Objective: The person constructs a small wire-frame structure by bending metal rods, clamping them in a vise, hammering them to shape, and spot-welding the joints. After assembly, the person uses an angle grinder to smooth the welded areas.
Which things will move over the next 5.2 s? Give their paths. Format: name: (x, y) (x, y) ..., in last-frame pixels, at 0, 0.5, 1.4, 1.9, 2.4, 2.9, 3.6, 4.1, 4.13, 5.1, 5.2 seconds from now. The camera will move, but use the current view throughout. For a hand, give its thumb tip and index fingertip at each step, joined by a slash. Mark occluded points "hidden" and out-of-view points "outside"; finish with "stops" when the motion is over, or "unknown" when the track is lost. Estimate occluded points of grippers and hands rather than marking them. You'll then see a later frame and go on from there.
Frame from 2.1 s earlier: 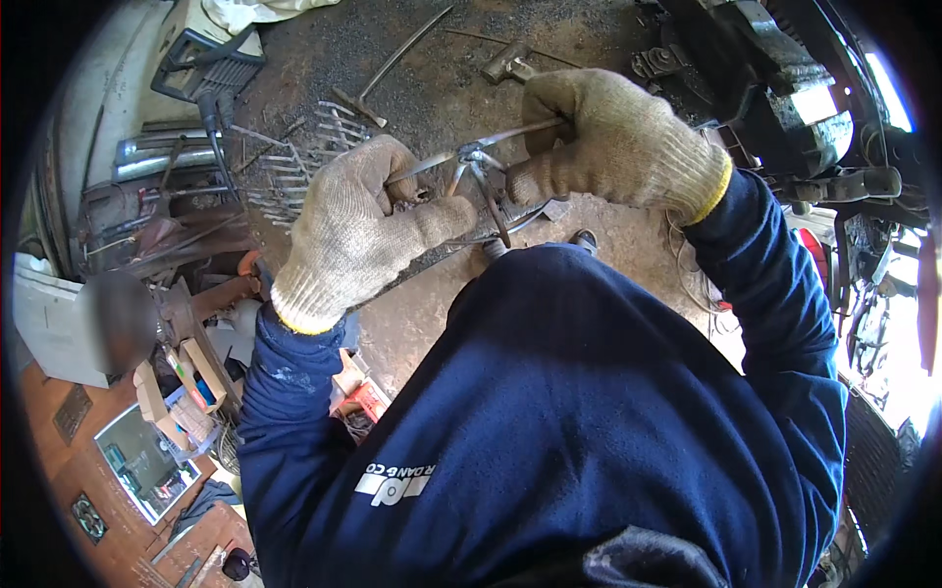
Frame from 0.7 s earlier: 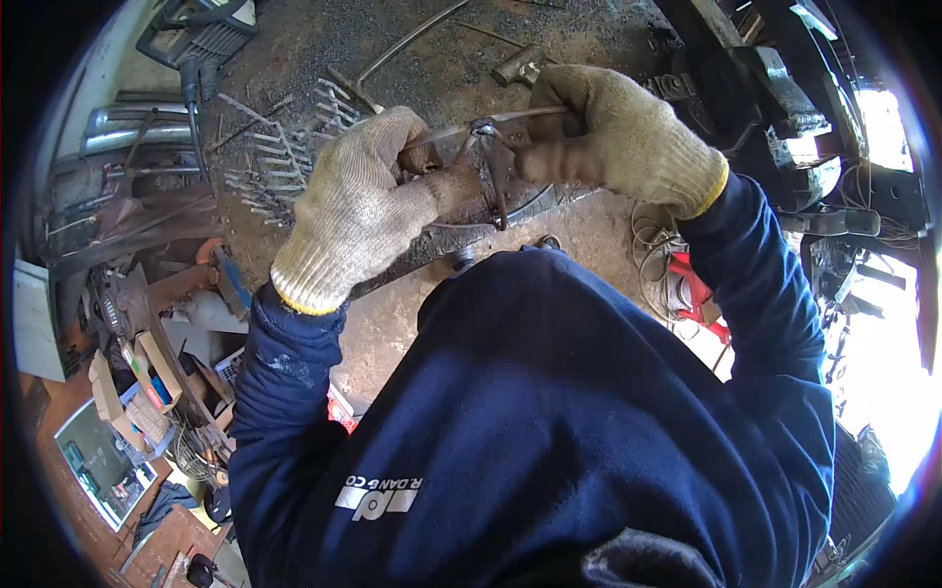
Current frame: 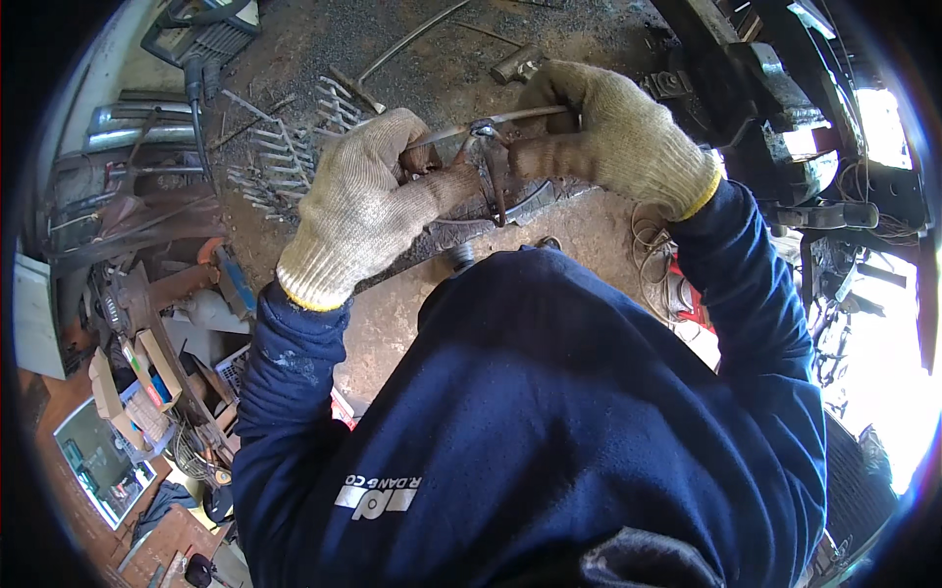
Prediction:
left hand: (466, 180)/(414, 172) (468, 179)/(414, 171) (464, 186)/(420, 173) (461, 190)/(406, 183) (469, 189)/(410, 184) (470, 186)/(415, 176) (475, 187)/(431, 143) (474, 188)/(433, 143) (471, 186)/(430, 142) (466, 182)/(415, 141) (467, 183)/(415, 144)
right hand: (512, 165)/(520, 110) (517, 172)/(539, 101) (513, 180)/(525, 110) (504, 174)/(531, 133) (507, 172)/(520, 126) (519, 172)/(535, 117) (516, 170)/(528, 120) (673, 166)/(719, 116) (703, 183)/(745, 143) (786, 266)/(796, 253) (663, 236)/(714, 197)

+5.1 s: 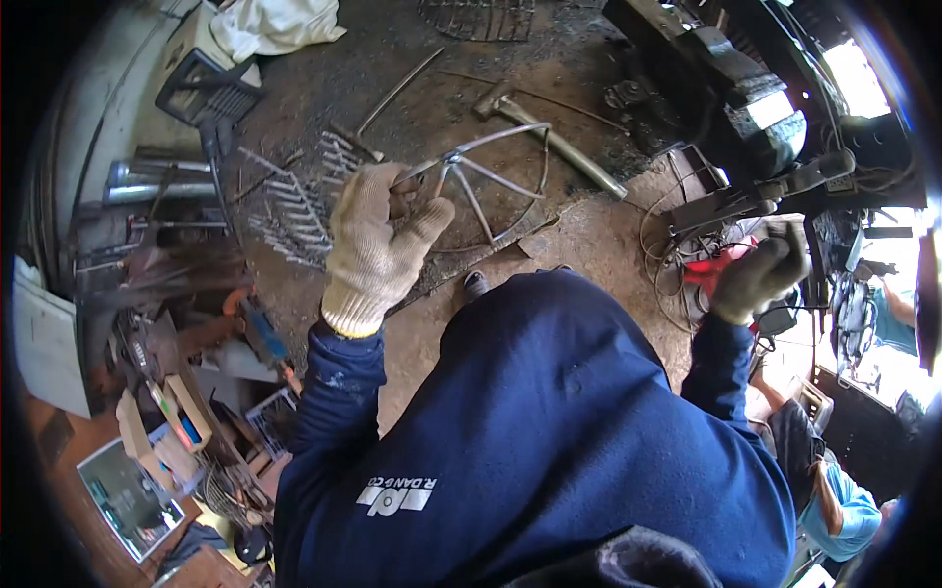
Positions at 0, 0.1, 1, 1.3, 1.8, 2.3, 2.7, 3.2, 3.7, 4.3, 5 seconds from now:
left hand: (453, 208)/(407, 179) (454, 209)/(407, 182) (451, 207)/(413, 172) (460, 212)/(414, 174) (450, 225)/(401, 155) (445, 234)/(399, 166) (448, 231)/(399, 165) (455, 224)/(404, 163) (458, 204)/(410, 173) (465, 203)/(408, 176) (443, 204)/(382, 149)
right hand: (775, 234)/(785, 220) (637, 227)/(680, 180) (490, 190)/(496, 148) (489, 198)/(497, 152) (491, 197)/(502, 151) (493, 197)/(499, 147) (518, 182)/(526, 88) (489, 184)/(504, 134) (485, 186)/(507, 135) (493, 185)/(502, 104) (595, 262)/(625, 241)

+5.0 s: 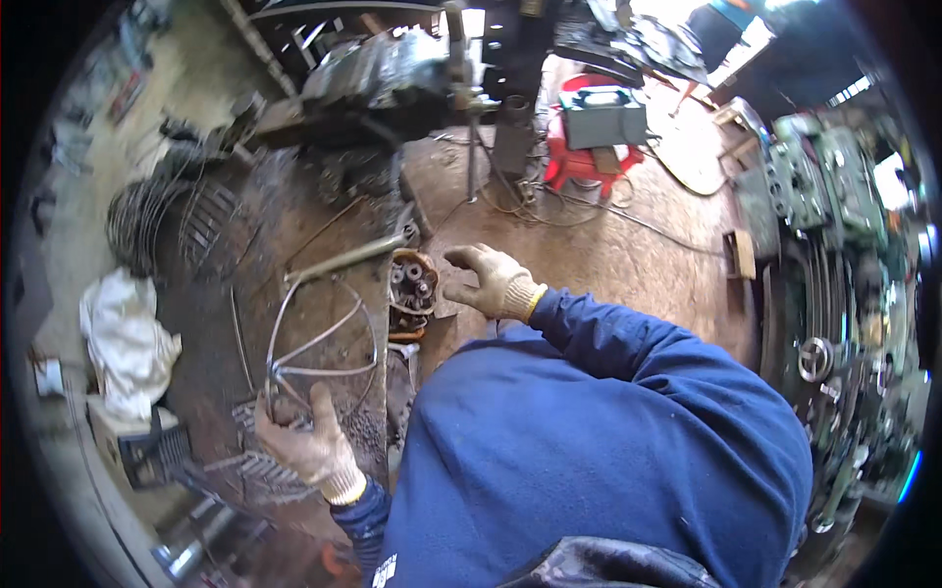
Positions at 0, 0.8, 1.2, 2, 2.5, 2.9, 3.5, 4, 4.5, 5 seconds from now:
dome-shaped welded wire frame: (319, 350) (300, 344) (672, 224) (726, 123) (752, 106) (735, 84) (717, 48) (712, 43) (708, 42) (705, 50)
left hand: (319, 387)/(260, 396) (253, 414)/(189, 411) (654, 223)/(656, 170) (726, 152)/(726, 103) (759, 141)/(751, 108) (744, 108)/(734, 81) (728, 71)/(719, 47) (726, 63)/(713, 42) (723, 63)/(712, 42) (721, 70)/(707, 47)
right hand: (448, 292)/(451, 253) (638, 286)/(638, 278) (694, 250)/(692, 214) (737, 150)/(733, 146) (770, 123)/(758, 123) (757, 100)/(742, 93) (722, 109)/(715, 113) (694, 91)/(689, 99) (679, 86)/(676, 95) (703, 68)/(696, 64)

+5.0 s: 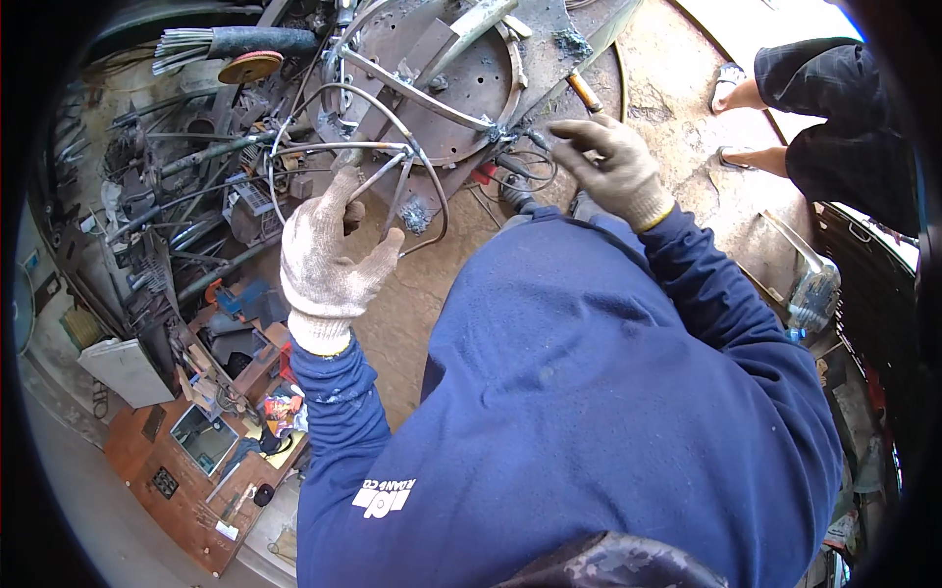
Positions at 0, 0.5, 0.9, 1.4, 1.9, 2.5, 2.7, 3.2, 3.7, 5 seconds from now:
dome-shaped welded wire frame: (361, 166) (343, 170) (312, 138) (310, 128) (363, 77) (335, 74) (361, 93) (356, 107) (357, 101) (362, 131)
orange angle grinder: (580, 88) (580, 88) (580, 88) (592, 99) hidden hidden hidden hidden (608, 125) (473, 27)
left hand: (391, 236)/(355, 166) (365, 237)/(325, 177) (330, 201)/(283, 141) (318, 201)/(287, 127) (315, 121)/(359, 51) (335, 132)/(341, 55) (377, 143)/(349, 72) (378, 137)/(317, 81) (389, 130)/(311, 80) (556, 138)/(529, 56)
right hand: (555, 153)/(554, 130) (507, 178)/(503, 167) (511, 172)/(511, 137) (577, 108)/(589, 89) (569, 102)/(598, 85) (575, 103)/(585, 94) (574, 101)/(573, 99) (577, 131)/(570, 104) (600, 163)/(608, 166) (567, 223)/(555, 157)

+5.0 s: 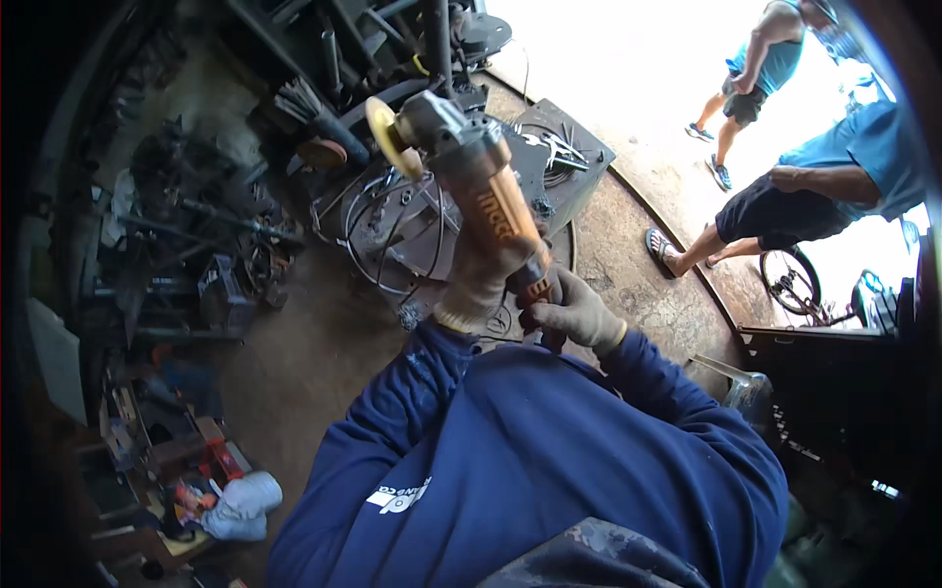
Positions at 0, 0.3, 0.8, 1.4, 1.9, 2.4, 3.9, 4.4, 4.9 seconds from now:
dome-shaped welded wire frame: (397, 235) (397, 235) (397, 235) (397, 235) (397, 235) (397, 235) (397, 235) (397, 235) (393, 209)
orange angle grinder: (480, 188) (438, 210) (435, 164) (466, 134) (454, 149) (399, 186) (532, 172) (604, 190) (560, 215)
left hand: (536, 240)/(523, 204) (485, 247)/(483, 215) (494, 200)/(489, 180) (512, 159)/(477, 153) (514, 169)/(471, 158) (479, 191)/(450, 174) (563, 213)/(523, 176) (429, 235)/(386, 180) (445, 249)/(390, 198)
right hand: (530, 316)/(524, 279) (489, 328)/(484, 287) (511, 280)/(501, 249) (543, 249)/(515, 224) (542, 252)/(507, 230) (496, 271)/(476, 207) (547, 284)/(558, 255) (597, 281)/(602, 279) (577, 290)/(580, 292)

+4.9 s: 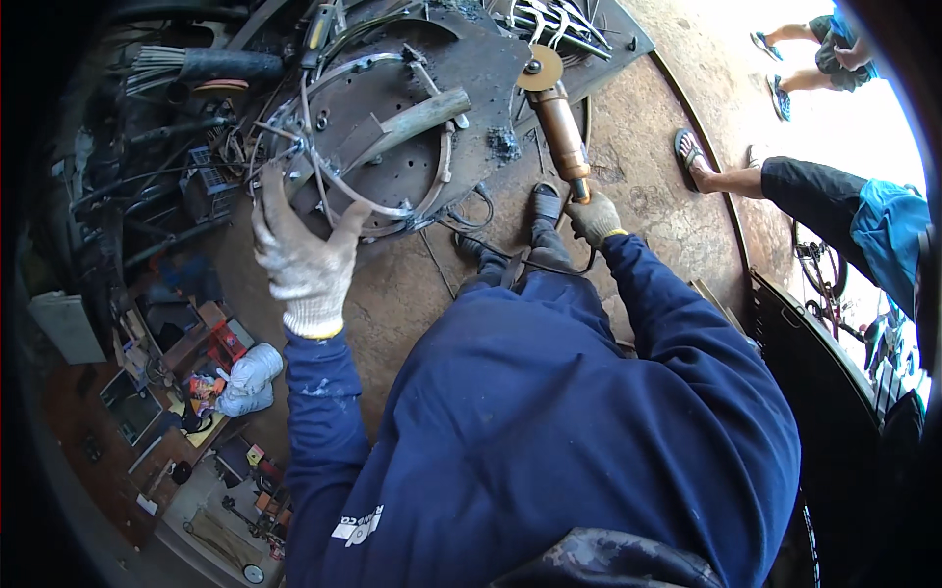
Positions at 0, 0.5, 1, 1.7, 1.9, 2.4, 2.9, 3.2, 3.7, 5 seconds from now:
dome-shaped welded wire frame: (291, 159) (276, 198) (241, 230) (236, 291) (245, 301) (240, 328) (215, 387) (218, 421) (214, 413) (90, 256)
orange angle grinder: (556, 123) (530, 128) hidden hidden hidden (533, 166) (533, 166) (533, 166) (533, 166) hidden
left hand: (362, 203)/(271, 164) (339, 249)/(255, 212) (324, 283)/(235, 245) (316, 304)/(246, 276) (323, 300)/(254, 277) (301, 312)/(235, 310) (257, 379)/(216, 388) (257, 420)/(225, 423) (245, 412)/(223, 425) (104, 258)/(89, 256)
right hand: (569, 207)/(574, 207) (543, 185)/(549, 184) (530, 175)/(531, 160) (549, 161)/(539, 145) (552, 169)/(545, 142) (598, 217)/(609, 203) (510, 302)/(518, 292) (320, 356)/(322, 336) (245, 351)/(261, 338) (123, 241)/(129, 230)

